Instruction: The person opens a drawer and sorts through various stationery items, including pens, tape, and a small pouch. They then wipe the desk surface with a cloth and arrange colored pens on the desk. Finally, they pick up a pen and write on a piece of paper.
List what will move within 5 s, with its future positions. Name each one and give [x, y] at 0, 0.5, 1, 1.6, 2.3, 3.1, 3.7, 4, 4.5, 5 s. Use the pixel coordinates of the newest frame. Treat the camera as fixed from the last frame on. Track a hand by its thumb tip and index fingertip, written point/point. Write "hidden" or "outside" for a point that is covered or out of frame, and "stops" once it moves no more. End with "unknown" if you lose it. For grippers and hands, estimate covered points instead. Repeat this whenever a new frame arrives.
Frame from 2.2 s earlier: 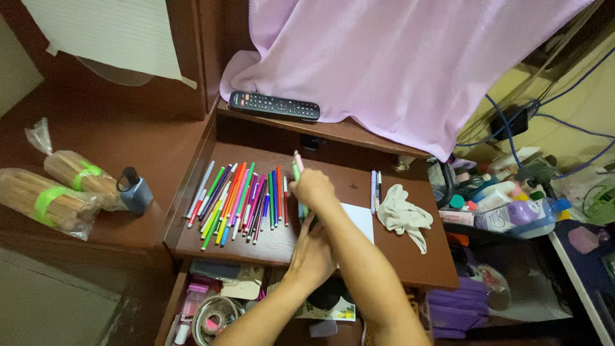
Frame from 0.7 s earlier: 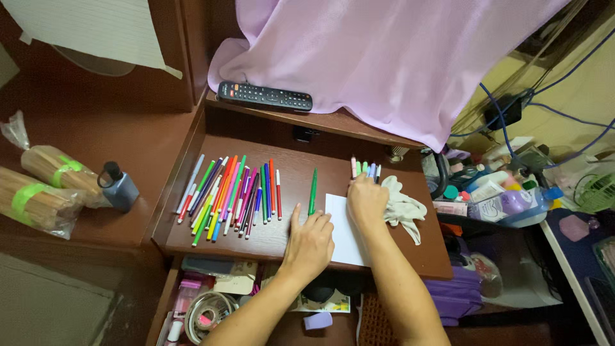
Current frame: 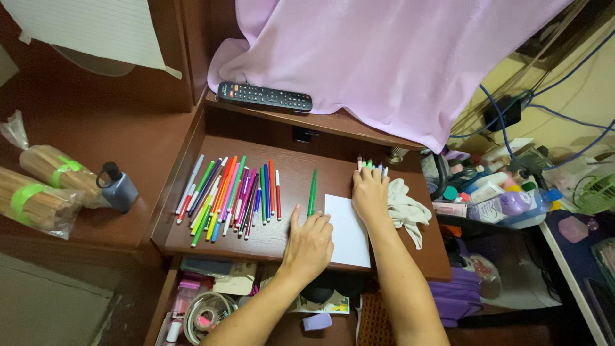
dark green pen: [313, 192] [313, 192] [313, 192] [313, 192] [320, 183] [359, 199] [358, 206] [382, 209] [364, 218] [360, 219]
pale pink pen: [359, 167] [361, 163] [351, 164] [351, 178] stops
white sheet of paper: [347, 231] [347, 231] [347, 231] [347, 231] [347, 231] [339, 223] stops
right hand: [358, 183]/[357, 172] [357, 175]/[358, 174] [336, 175]/[336, 173] [321, 175]/[322, 170] [333, 189]/[333, 184] [352, 192]/[350, 198] [351, 198]/[373, 176] [372, 187]/[370, 203] [342, 203]/[347, 217] [341, 205]/[345, 221]

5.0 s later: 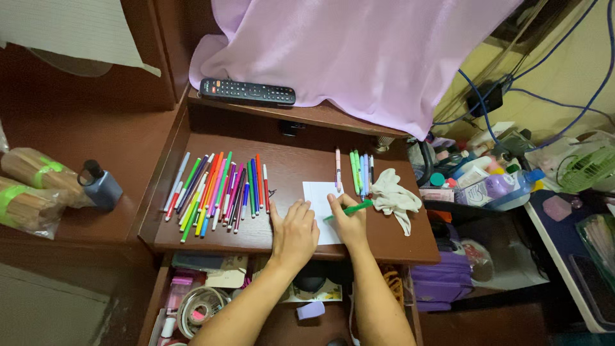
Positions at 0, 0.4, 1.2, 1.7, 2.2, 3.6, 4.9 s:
dark green pen: [350, 210] [354, 210] [368, 205] [358, 208] [347, 207] [340, 207] [338, 209]
right hand: [331, 196]/[335, 212] [339, 195]/[341, 212] [374, 189]/[364, 191] [364, 195]/[351, 187] [348, 202]/[343, 192] [343, 204]/[334, 205] [343, 203]/[329, 199]

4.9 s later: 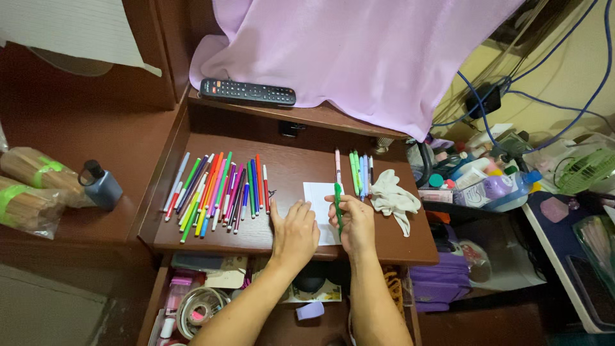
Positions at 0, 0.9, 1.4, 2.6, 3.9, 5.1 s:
right hand: [343, 203]/[329, 199] [344, 203]/[333, 205] [343, 205]/[328, 196] [347, 206]/[334, 206] [340, 202]/[344, 177] [346, 209]/[335, 194]

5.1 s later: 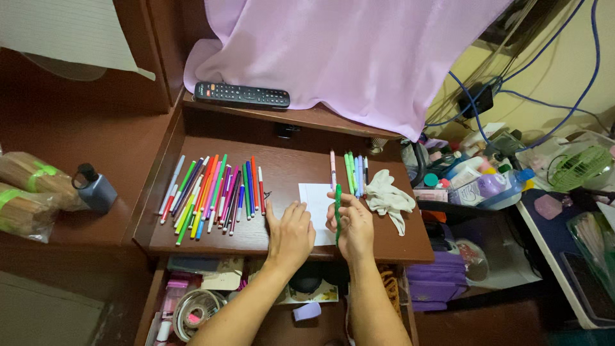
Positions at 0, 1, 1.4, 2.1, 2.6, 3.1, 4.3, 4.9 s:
dark green pen: [337, 212] [345, 213] [342, 214] [358, 183] [354, 178] [350, 174] stops
red marker with white cap: [261, 190] [261, 190] [261, 190] [261, 190] [261, 190] [261, 194] [302, 195] [310, 200]
left hand: [310, 224]/[308, 216] [310, 224]/[307, 215] [310, 223]/[307, 215] [309, 225]/[307, 216] [310, 226]/[307, 217] [315, 231]/[314, 211] [292, 226]/[289, 212] [298, 223]/[294, 220]
right hand: [341, 209]/[331, 195] [349, 208]/[337, 206] [346, 204]/[334, 197] [355, 183]/[362, 182] [344, 169]/[344, 161] [266, 188]/[271, 185] [313, 194]/[312, 191] [306, 204]/[305, 202]

